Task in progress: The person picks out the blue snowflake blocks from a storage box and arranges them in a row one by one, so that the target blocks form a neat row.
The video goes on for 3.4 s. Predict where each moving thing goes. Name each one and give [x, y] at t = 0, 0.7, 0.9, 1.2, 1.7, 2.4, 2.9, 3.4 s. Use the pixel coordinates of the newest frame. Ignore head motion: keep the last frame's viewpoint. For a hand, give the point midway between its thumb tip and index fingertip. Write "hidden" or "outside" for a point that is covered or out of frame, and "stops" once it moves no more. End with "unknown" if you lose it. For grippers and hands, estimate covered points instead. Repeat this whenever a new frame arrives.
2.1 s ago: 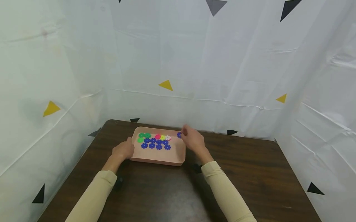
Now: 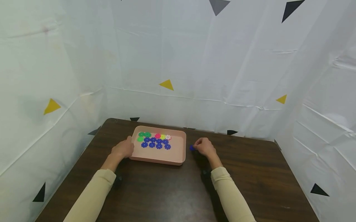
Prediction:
right hand: [195, 144] [195, 142] [196, 139] [193, 134] [179, 136] [171, 143] [169, 144] [168, 144]

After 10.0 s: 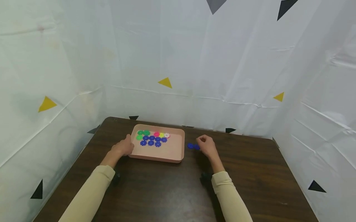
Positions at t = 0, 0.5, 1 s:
right hand: [197, 138] [182, 135] [169, 141]

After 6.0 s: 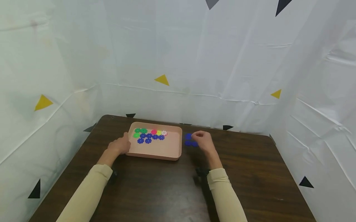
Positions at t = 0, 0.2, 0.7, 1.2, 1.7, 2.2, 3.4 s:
blue snowflake block: [189, 136] [194, 137] [201, 142] [201, 144] stops
right hand: [193, 135] [197, 135] [204, 140] [204, 141] [204, 140] [204, 139] [169, 134]

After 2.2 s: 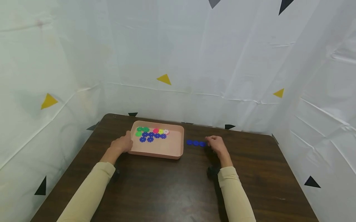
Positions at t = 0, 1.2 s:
right hand: [206, 139] [171, 133]

